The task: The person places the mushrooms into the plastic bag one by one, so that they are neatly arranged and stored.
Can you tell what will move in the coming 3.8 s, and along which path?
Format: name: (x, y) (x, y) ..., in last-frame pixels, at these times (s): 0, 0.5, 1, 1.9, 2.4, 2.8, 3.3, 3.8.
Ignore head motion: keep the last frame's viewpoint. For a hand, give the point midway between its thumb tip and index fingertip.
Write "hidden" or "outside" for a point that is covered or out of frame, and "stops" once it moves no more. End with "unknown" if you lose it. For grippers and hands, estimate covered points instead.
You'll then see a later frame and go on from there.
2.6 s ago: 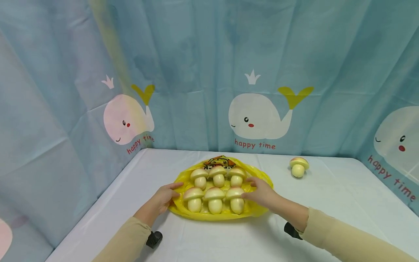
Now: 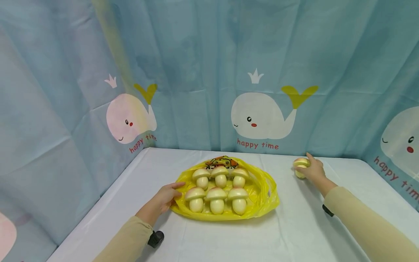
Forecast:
cream toy mushroom with pinkish cap: (301, 167) (300, 168) (300, 168) (292, 174) (276, 180) (260, 185) (257, 192) hidden
right hand: (301, 161) (300, 164) (299, 164) (289, 166) (272, 173) (256, 180) (252, 188) unknown

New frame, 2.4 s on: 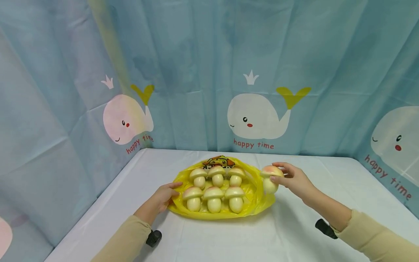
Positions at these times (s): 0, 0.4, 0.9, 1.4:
cream toy mushroom with pinkish cap: (271, 178) (256, 183) (253, 190) hidden
right hand: (268, 171) (252, 179) (249, 187) unknown

